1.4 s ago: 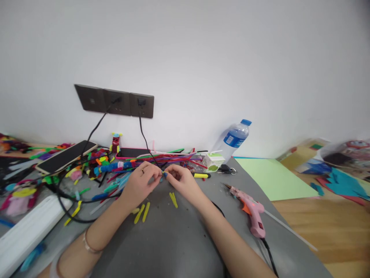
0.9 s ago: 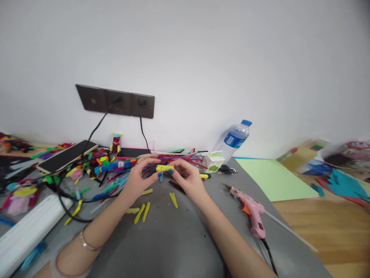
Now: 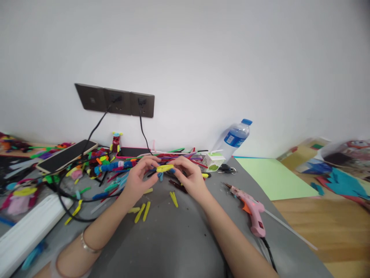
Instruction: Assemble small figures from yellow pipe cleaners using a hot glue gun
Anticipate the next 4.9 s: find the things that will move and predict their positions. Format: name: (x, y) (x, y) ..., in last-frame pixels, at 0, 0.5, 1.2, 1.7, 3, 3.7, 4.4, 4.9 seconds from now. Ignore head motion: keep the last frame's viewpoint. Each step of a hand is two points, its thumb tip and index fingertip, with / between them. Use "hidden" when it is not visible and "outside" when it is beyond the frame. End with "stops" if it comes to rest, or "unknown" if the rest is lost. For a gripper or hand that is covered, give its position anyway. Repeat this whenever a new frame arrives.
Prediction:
folded yellow pipe cleaner: (165, 168) (165, 170) (166, 173) (161, 168) (159, 185) stops
folded yellow pipe cleaner: (174, 199) (174, 199) (174, 199) (174, 199) (172, 174) (167, 172) (161, 170) (162, 170)
left hand: (157, 173)/(157, 169) (157, 176)/(157, 172) (158, 178)/(158, 174) (155, 170)/(155, 168) (166, 181)/(166, 177) (163, 172)/(161, 173) (159, 170)/(159, 169) (159, 170)/(159, 168)
right hand: (172, 168)/(168, 166) (171, 172)/(172, 170) (171, 174)/(173, 174) (176, 169)/(182, 176) (172, 176)/(173, 170) (168, 176)/(171, 173) (185, 168)/(178, 164) (248, 216)/(253, 230)

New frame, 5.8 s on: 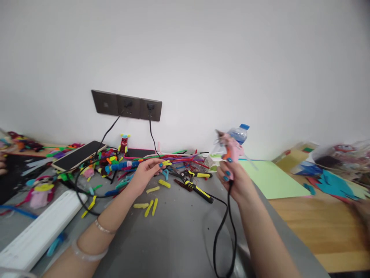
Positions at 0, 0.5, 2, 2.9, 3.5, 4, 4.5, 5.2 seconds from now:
pink hot glue gun: (231, 151) (199, 161) (195, 165) (195, 166) (228, 164) (268, 209) (240, 188) (241, 190)
left hand: (164, 164)/(164, 163) (158, 159)/(157, 159) (162, 161)/(160, 160) (161, 161)/(160, 160) (159, 160)/(158, 159) (164, 163)/(162, 162) stops
right hand: (226, 157)/(225, 162) (196, 169)/(193, 170) (194, 171)/(192, 180) (195, 170)/(191, 180) (230, 168)/(227, 187) (263, 208)/(267, 230) (238, 188)/(241, 200) (193, 174)/(192, 165)

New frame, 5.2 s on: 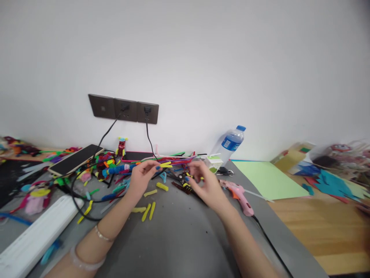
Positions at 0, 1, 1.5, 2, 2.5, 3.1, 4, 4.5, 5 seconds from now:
folded yellow pipe cleaner: (166, 164) (171, 171) (172, 173) (171, 173) (170, 175) stops
left hand: (160, 166)/(159, 166) (163, 171)/(165, 172) (165, 171)/(166, 172) (167, 174)/(167, 171) (167, 176)/(169, 174) (168, 178)/(170, 176) stops
right hand: (190, 176)/(189, 168) (177, 173)/(176, 173) (177, 174)/(177, 176) (178, 175)/(178, 178) (177, 176)/(178, 179) (175, 178)/(177, 181) stops

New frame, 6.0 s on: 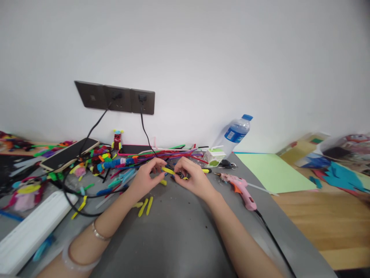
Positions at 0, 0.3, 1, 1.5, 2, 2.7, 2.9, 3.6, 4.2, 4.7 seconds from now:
left hand: (164, 172)/(166, 166) (162, 171)/(165, 166) (162, 173)/(168, 169) (162, 175)/(169, 171) (163, 175)/(169, 171) (163, 176)/(170, 169) (165, 179)/(172, 170) (162, 173)/(167, 168) stops

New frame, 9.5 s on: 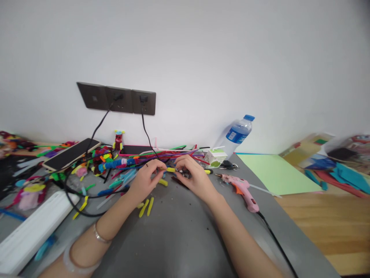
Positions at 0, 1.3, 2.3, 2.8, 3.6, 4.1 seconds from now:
left hand: (161, 170)/(165, 170) (164, 173)/(167, 173) (165, 175)/(169, 177) stops

